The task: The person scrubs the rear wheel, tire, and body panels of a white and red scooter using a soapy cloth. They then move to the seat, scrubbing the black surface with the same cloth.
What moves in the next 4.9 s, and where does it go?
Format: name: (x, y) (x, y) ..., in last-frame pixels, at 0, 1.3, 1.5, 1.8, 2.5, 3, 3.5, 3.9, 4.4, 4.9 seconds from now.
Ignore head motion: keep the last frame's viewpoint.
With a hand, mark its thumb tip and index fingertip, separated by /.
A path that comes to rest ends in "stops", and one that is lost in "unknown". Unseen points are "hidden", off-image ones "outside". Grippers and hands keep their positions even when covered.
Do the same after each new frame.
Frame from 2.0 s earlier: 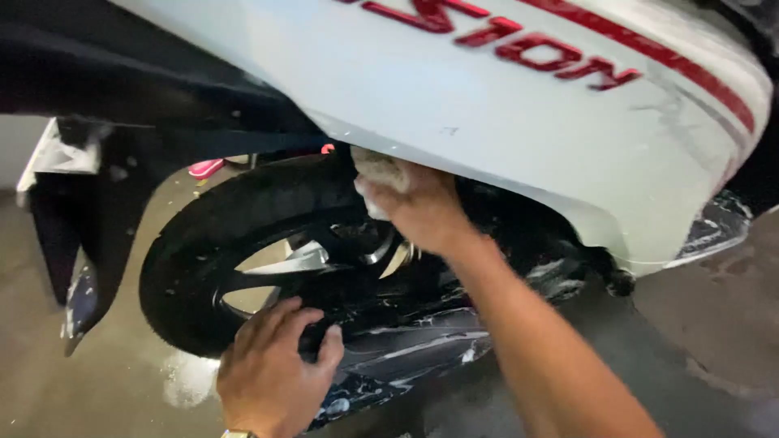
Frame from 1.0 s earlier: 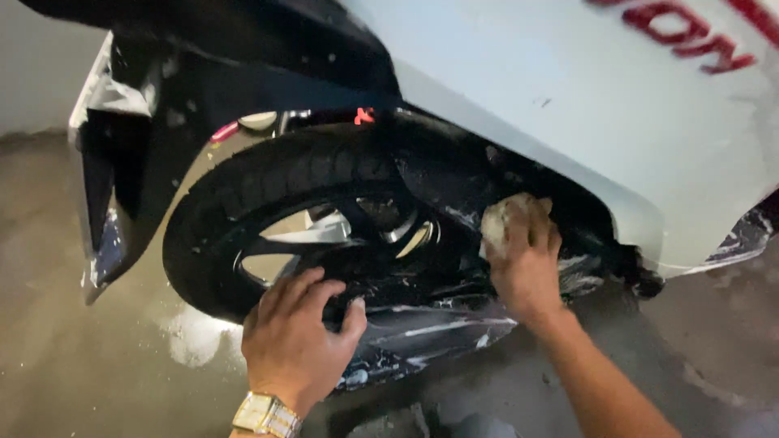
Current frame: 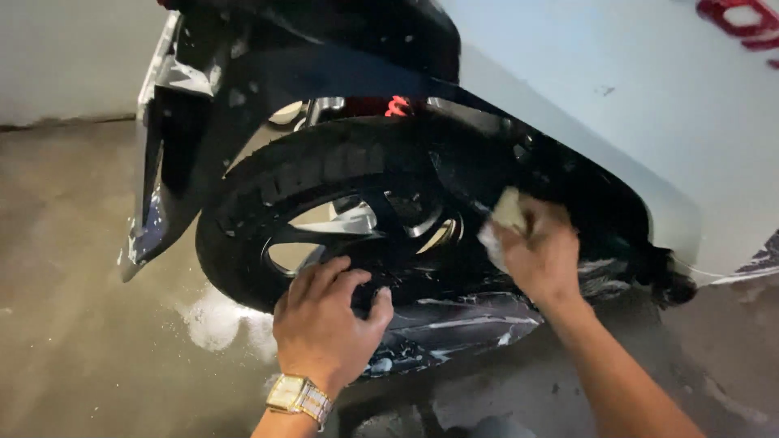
soapy beige cloth: (505, 221) (454, 340) (500, 327) (588, 284) (511, 191) (535, 232) (419, 313) (464, 367) (502, 356) (475, 353)
left hand: (384, 293)/(367, 278) (366, 294)/(366, 282) (368, 296)/(366, 281) (366, 297)/(363, 282) (365, 290)/(360, 276) (359, 298)/(356, 281) (355, 281)/(359, 276) (353, 290)/(354, 279) (347, 295)/(353, 282) (342, 294)/(355, 283)
right hand: (493, 224)/(508, 228) (441, 376)/(453, 324) (489, 334)/(521, 314) (570, 302)/(594, 271) (509, 192)/(512, 166) (521, 253)/(540, 213) (414, 328)/(402, 308) (473, 367)/(501, 347) (513, 348)/(517, 340) (482, 353)/(505, 350)

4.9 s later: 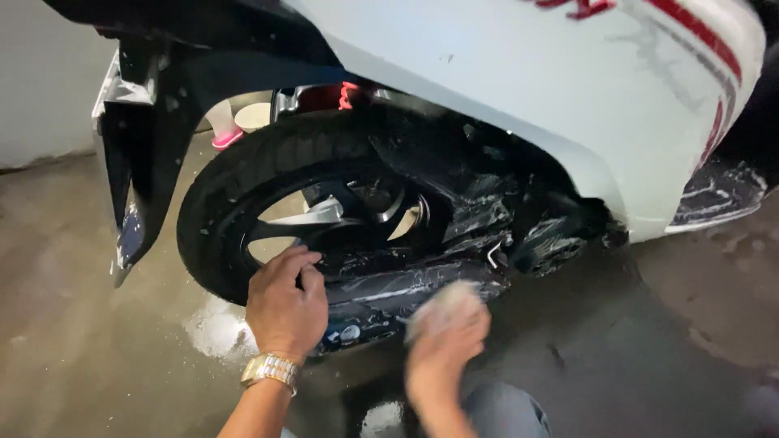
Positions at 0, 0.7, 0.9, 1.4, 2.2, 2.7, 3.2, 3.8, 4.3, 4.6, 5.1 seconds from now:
soapy beige cloth: (443, 311) (397, 320) (378, 318) outside outside (649, 108) outside outside outside outside (665, 59)
left hand: (307, 267)/(320, 258) (306, 269)/(324, 252) (306, 270)/(326, 252) (297, 280)/(281, 228) unknown
right hand: (447, 308)/(473, 306) (383, 341)/(412, 288) (374, 328)/(371, 292) outside outside (601, 131)/(685, 63) outside outside outside outside (636, 95)/(749, 35)

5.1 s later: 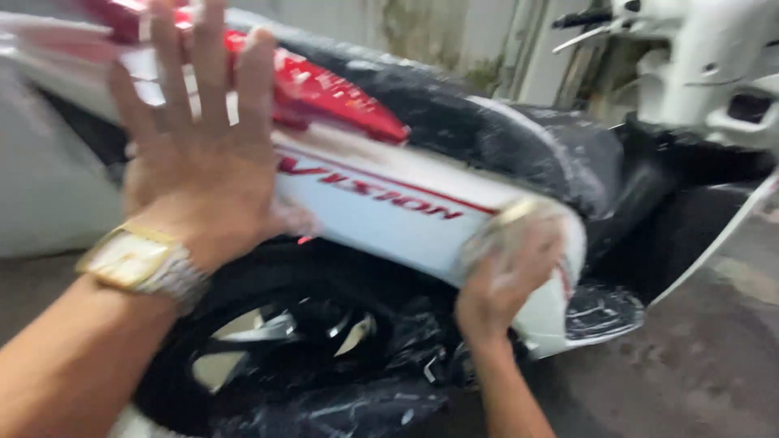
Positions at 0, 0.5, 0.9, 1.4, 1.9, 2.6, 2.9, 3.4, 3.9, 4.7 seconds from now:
soapy beige cloth: (505, 234) (358, 174) (326, 148) (281, 111) (76, 16) (16, 28) (125, 63) (16, 42) (88, 16) (30, 34)
left hand: (317, 240)/(254, 30) (282, 222)/(281, 45) (309, 249)/(176, 5) (303, 141)/(228, 41) (189, 60)/outside (2, 3)/outside (173, 72)/(138, 10) (53, 25)/(18, 12) (135, 26)/outside (46, 20)/outside
right hand: (493, 252)/(542, 226) (336, 223)/(332, 176) (245, 128)/(170, 28) (302, 208)/outside (249, 182)/(262, 47) (194, 161)/(243, 69) (202, 154)/(244, 63) (199, 152)/(251, 66) (198, 151)/(256, 63) (199, 159)/(259, 62)

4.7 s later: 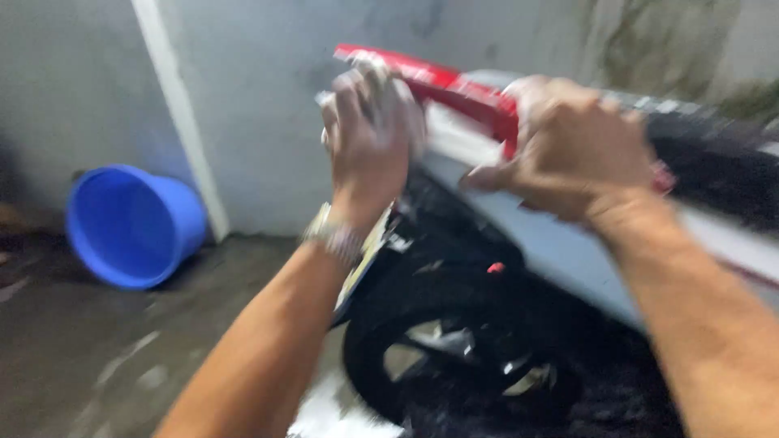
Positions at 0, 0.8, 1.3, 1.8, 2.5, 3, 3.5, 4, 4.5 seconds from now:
soapy beige cloth: (383, 103) (334, 101) (349, 95) (374, 108) (395, 129) (334, 132) (411, 170) (381, 214) (400, 231)
left hand: (393, 93)/(370, 66) (337, 112)/(320, 89) (371, 91)/(342, 75) (392, 103)/(366, 108) (413, 133)/(408, 139) (363, 98)/(374, 102) (417, 156)/(408, 132) (371, 210)/(369, 206) (411, 224)/(383, 211)
right hand: (463, 189)/(522, 110) (455, 188)/(505, 112) (462, 191)/(513, 117) (465, 193)/(502, 116) (462, 188)/(516, 126) (464, 184)/(513, 124) (467, 185)/(514, 117) (472, 191)/(524, 131) (466, 185)/(518, 111)

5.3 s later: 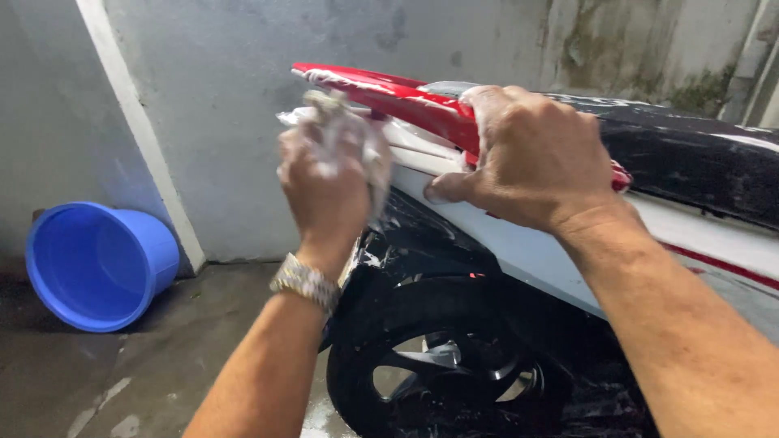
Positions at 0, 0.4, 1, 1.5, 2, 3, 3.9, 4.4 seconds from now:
soapy beige cloth: (347, 144) (413, 148) (457, 229) (467, 217) (637, 280) outside (554, 232) outside
left hand: (345, 124)/(342, 123) (417, 114)/(374, 105) (452, 177)/(385, 86) (432, 126)/(424, 88) (503, 214)/(462, 106) (490, 243)/(472, 109) (497, 242)/(468, 101) (492, 243)/(474, 103)
right hand: (426, 196)/(466, 110) (470, 192)/(436, 64) (436, 273)/(416, 126) (470, 243)/(474, 216) (583, 295)/(618, 263) outside (526, 249)/(534, 234) outside

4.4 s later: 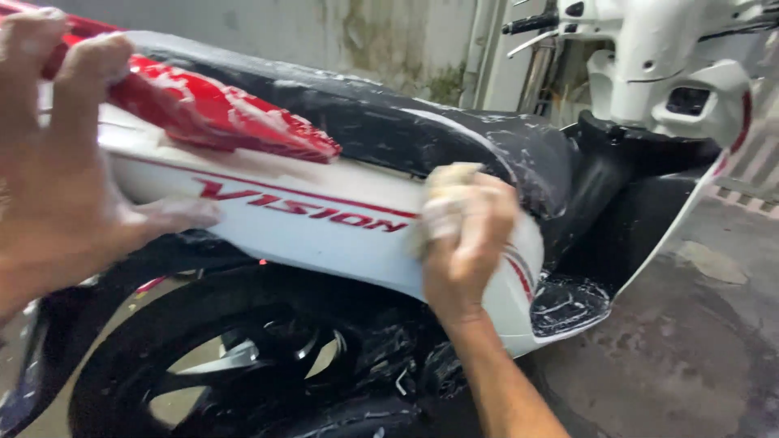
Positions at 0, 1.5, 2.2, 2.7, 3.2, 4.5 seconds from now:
soapy beige cloth: (446, 204) (390, 192) (128, 154) (154, 147) (92, 125) outside
left hand: (205, 218)/(112, 42) (205, 214)/(102, 31) (172, 173)/(74, 67) (111, 145)/(106, 94) (39, 129)/(69, 56) outside
right hand: (447, 209)/(451, 193) (366, 212)/(426, 184) (115, 157)/(88, 6) (156, 211)/(176, 29) (244, 176)/(296, 92) (137, 175)/(186, 91)

